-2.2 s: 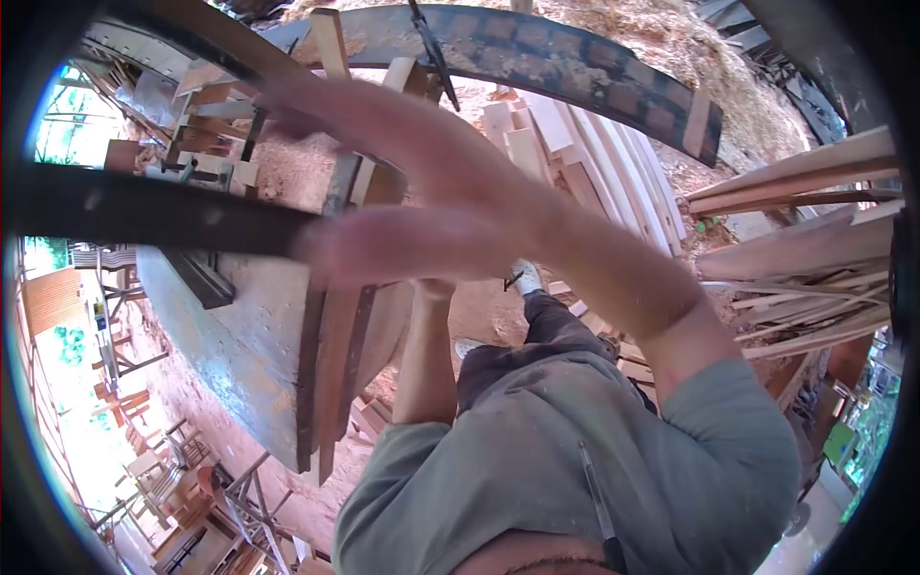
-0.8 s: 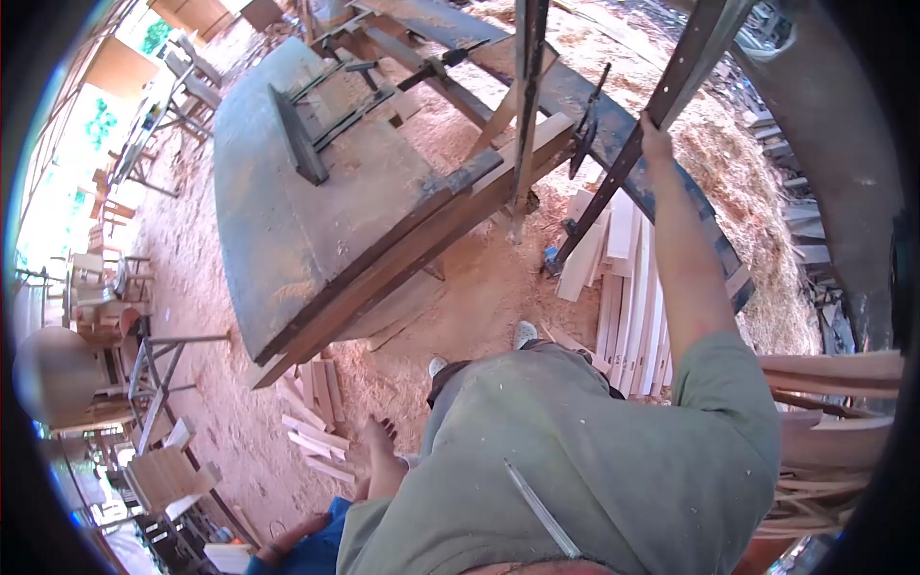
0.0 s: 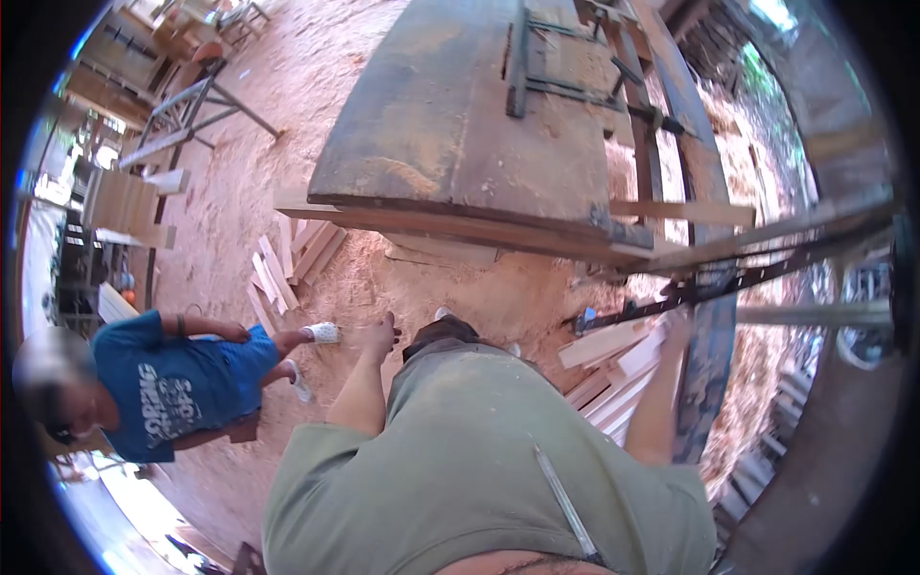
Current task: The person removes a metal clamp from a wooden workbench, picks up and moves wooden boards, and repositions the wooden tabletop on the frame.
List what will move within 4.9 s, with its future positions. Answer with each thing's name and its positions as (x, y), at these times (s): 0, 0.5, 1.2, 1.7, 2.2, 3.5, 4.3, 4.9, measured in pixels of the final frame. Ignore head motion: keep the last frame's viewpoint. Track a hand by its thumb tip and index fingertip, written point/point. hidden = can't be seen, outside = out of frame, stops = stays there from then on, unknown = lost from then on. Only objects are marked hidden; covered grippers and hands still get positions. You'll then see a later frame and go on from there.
left hand: (387, 311)/(393, 323) (394, 291)/(395, 301) (477, 411)/(479, 414) (395, 340)/(395, 344) (424, 314)/(422, 320) (394, 416)/(410, 412) (412, 424)/(427, 421) (404, 417)/(418, 417)
right hand: (672, 312)/(672, 305) (512, 217)/(497, 213) (437, 240)/(430, 241) (398, 253)/(392, 252) (446, 282)/(405, 271) (437, 212)/(408, 182) (367, 359)/(338, 338) (398, 234)/(380, 220)

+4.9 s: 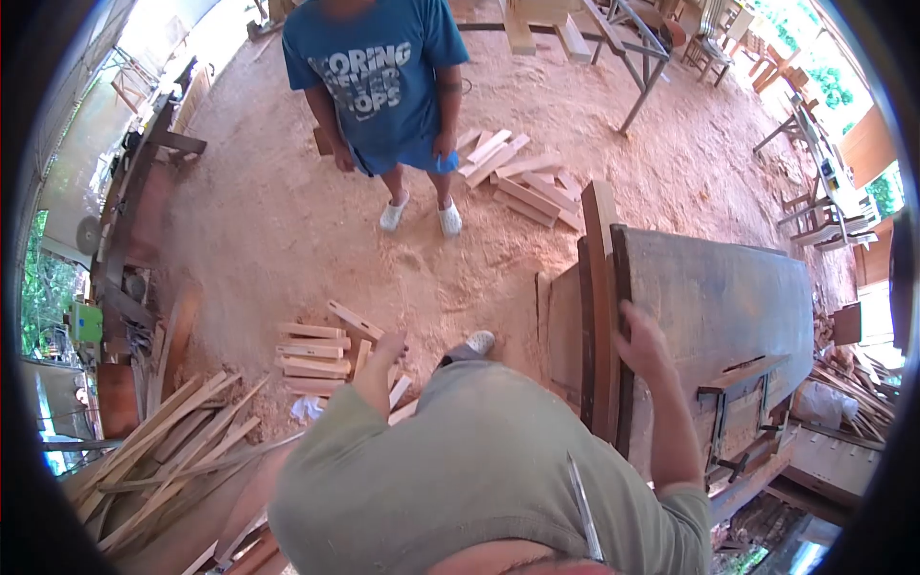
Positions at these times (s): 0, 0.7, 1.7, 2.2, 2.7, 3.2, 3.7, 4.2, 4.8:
left hand: (404, 333)/(404, 345) (426, 338)/(424, 354) (402, 308)/(400, 316) (413, 305)/(411, 316) (484, 308)/(475, 316) (565, 297)/(553, 313) (452, 339)/(443, 341) (473, 342)/(462, 345) (422, 383)/(418, 389)
right hand: (615, 335)/(623, 315) (595, 363)/(619, 333) (688, 419)/(725, 361) (702, 416)/(739, 380) (618, 401)/(628, 392) (700, 461)/(707, 460) (709, 386)/(715, 386) (705, 389)/(715, 391) (704, 385)/(727, 388)

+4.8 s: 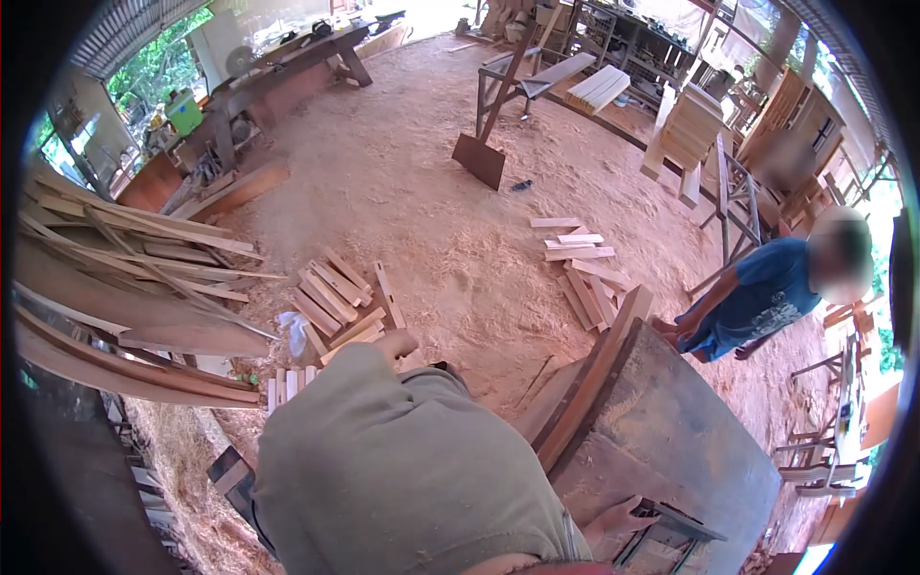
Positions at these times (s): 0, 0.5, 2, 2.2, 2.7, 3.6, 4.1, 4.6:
left hand: (413, 348)/(405, 353) (446, 337)/(432, 341) (420, 341)/(408, 348) (439, 348)/(425, 355) (510, 386)/(493, 388) (455, 352)/(434, 361) (604, 147)/(595, 127) outside
right hand: (640, 499)/(660, 515) (638, 494)/(658, 512) (634, 493)/(652, 512) (635, 495)/(657, 512) (594, 550)/(609, 551) (596, 538)/(611, 541) stops

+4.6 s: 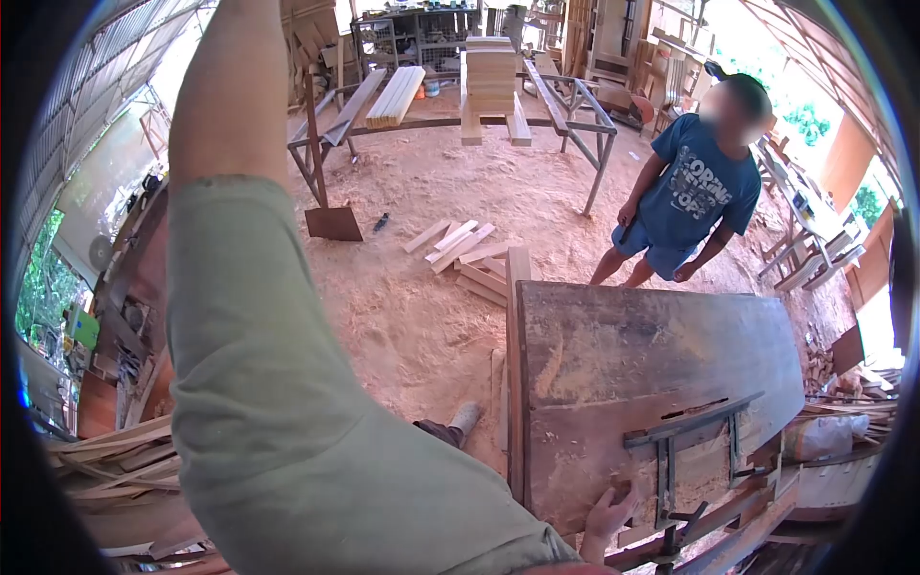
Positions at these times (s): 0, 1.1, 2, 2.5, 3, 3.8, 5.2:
curved wooden board: (512, 395) hidden (511, 412) (463, 410) (285, 350) (280, 432) (278, 407)
left hand: outside (417, 361)/(401, 362) (522, 411)/(512, 409) (476, 394)/(464, 394) (279, 328)/(264, 336) (263, 418)/(273, 428) (270, 417)/(273, 412)
right hand: (613, 492)/(633, 483) (619, 515)/(619, 514) (608, 512)/(591, 504) (607, 508)/(592, 502) (596, 503)/(580, 499) (454, 497)/(453, 478) (326, 294)/(334, 290)

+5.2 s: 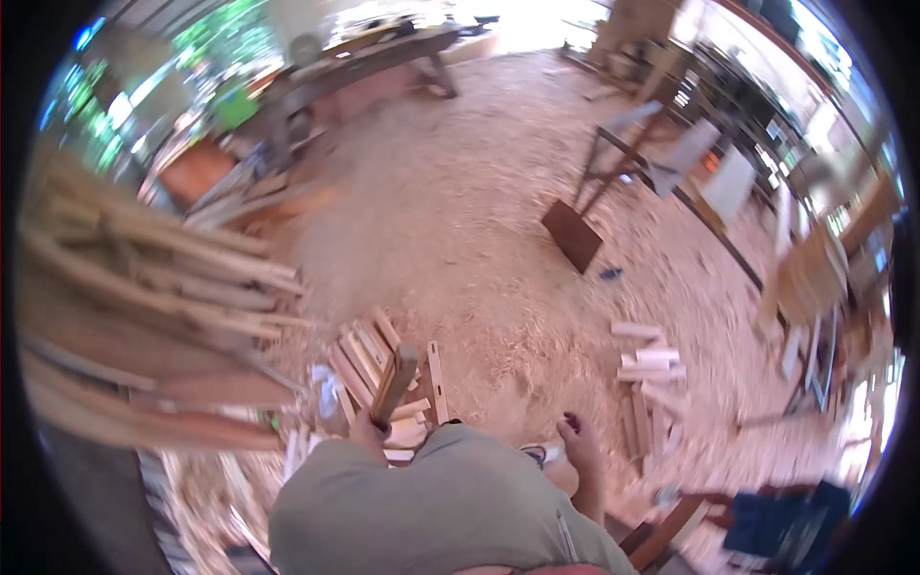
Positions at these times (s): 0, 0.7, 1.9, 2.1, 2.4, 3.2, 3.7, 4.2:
curved wooden board: (385, 402) (443, 430) (677, 296) (696, 288) (690, 258) (692, 192) (692, 185) (687, 168)
left hand: (369, 409)/(376, 405) (425, 432)/(429, 433) (695, 273)/(674, 274) (705, 271)/(689, 274) (697, 246)/(688, 251) (693, 202)/(688, 212) (700, 205)/(694, 208) (690, 180)/(685, 181)
right hand: (560, 423)/(566, 414) (671, 431)/(666, 432) (703, 390)/(710, 392) (702, 367)/(703, 372) (694, 322)/(692, 328) (698, 214)/(694, 222) (695, 210)/(690, 217) (693, 306)/(688, 309)

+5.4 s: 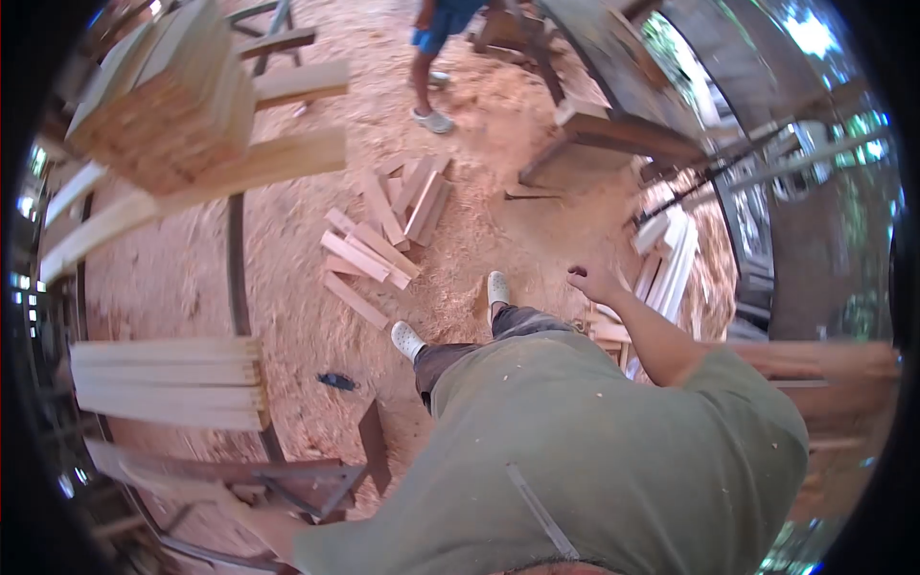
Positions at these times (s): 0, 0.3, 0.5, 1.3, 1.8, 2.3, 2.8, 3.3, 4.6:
curved wooden board: (187, 489) (197, 488) (213, 492) hidden hidden hidden hidden hidden hidden
left hand: (199, 436)/(200, 442) (199, 441)/(202, 449) (228, 451)/(230, 459) (450, 295)/(445, 315) (525, 107)/(523, 123) (573, 72)/(558, 85) (570, 76)/(549, 91) (585, 73)/(565, 88) (573, 44)/(561, 57)
right hand: (568, 280)/(569, 273) (580, 302)/(581, 296) (595, 306)/(592, 305) (631, 353)/(627, 356) (646, 321)/(642, 324) (696, 238)/(692, 240) (709, 141)/(706, 138) (698, 110)/(696, 108) (672, 73)/(673, 74)

